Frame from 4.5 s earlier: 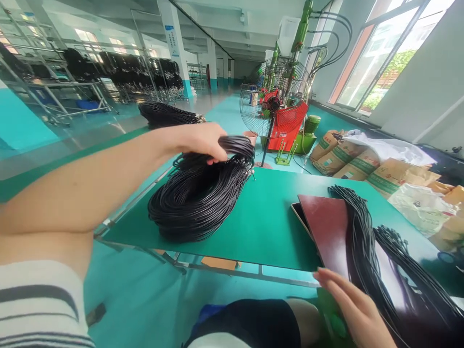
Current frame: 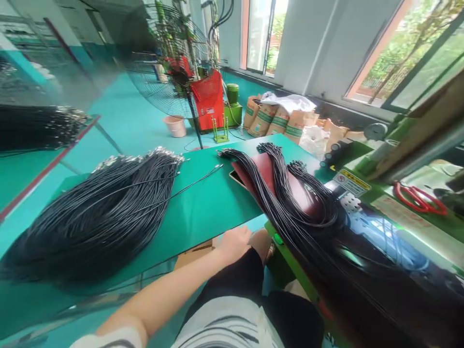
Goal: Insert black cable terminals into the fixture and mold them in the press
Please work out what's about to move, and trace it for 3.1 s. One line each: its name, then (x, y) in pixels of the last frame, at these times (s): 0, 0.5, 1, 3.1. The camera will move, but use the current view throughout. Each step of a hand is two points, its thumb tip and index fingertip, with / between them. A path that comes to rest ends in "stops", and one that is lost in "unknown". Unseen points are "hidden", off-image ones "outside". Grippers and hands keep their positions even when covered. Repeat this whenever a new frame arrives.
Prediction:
single black cable: hidden hidden (134, 290) (167, 189)

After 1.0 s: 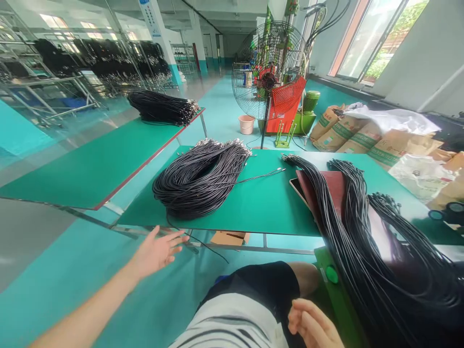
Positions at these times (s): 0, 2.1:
single black cable: (197, 241) (244, 176)
left hand: (168, 226)/(185, 232) (233, 169)/(220, 174)

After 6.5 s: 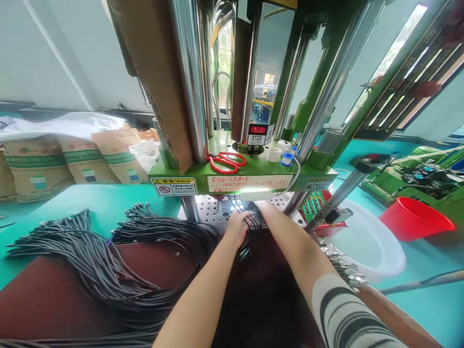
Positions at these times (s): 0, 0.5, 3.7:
curved bundle of black cables with molded ends: (167, 231) (167, 231) (175, 226)
left hand: (249, 212)/(245, 212) (253, 217)/(249, 214) (140, 209)/(130, 221)

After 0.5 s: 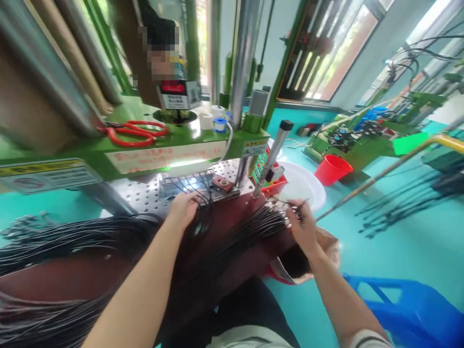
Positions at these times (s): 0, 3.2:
curved bundle of black cables with molded ends: (76, 240) (94, 225)
left hand: (200, 192)/(195, 190) (15, 219)/(3, 240)
right hand: (286, 210)/(284, 203) (218, 216)/(214, 214)

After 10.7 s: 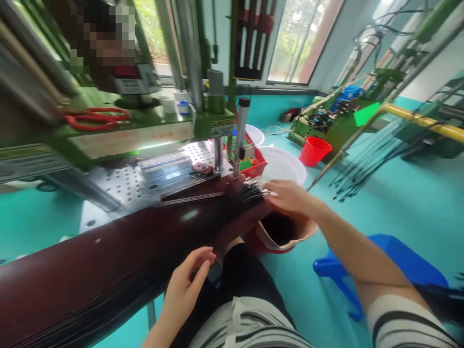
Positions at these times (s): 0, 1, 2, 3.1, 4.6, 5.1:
long bundle of black cables with metal terminals: (141, 288) (136, 253) (140, 249) (110, 265) stops
metal fixture bar: (192, 198) (192, 198) (192, 198) (192, 198) (184, 199) (204, 195)
small bunch of black cables with metal terminals: hidden hidden hidden (212, 226) (171, 235) (201, 231)
left hand: (210, 261)/(212, 251) (119, 253)/(108, 244) (207, 202)/(203, 201) (226, 260)/(225, 252) (177, 219)/(182, 221) (210, 217)/(213, 226)

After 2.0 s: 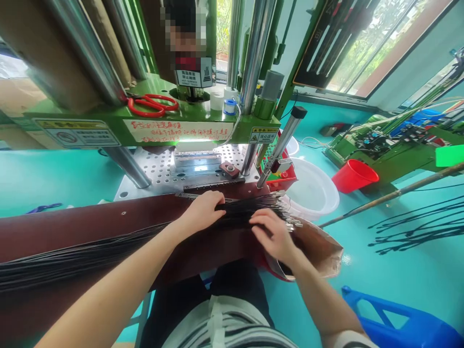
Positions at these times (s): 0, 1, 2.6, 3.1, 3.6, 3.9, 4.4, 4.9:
long bundle of black cables with metal terminals: (152, 240) (125, 248) stops
metal fixture bar: (203, 196) (203, 196) (203, 197) (223, 201) (218, 199) (225, 200) (217, 200) (216, 199)
small bunch of black cables with metal terminals: hidden (225, 244) (183, 236) (212, 240) (215, 241) (211, 233) stops
left hand: (225, 210)/(221, 207) (230, 289)/(230, 276) (192, 220)/(197, 223) (225, 228)/(225, 238) (227, 230)/(226, 238) (221, 222)/(220, 227) (223, 225)/(220, 234) (211, 218)/(212, 224)
right hand: (255, 226)/(248, 222) (212, 241)/(201, 249) (235, 199)/(231, 197) (236, 219)/(229, 211) (233, 224)/(228, 212) (237, 219)/(232, 210) (232, 224)/(229, 211) (233, 220)/(229, 212)

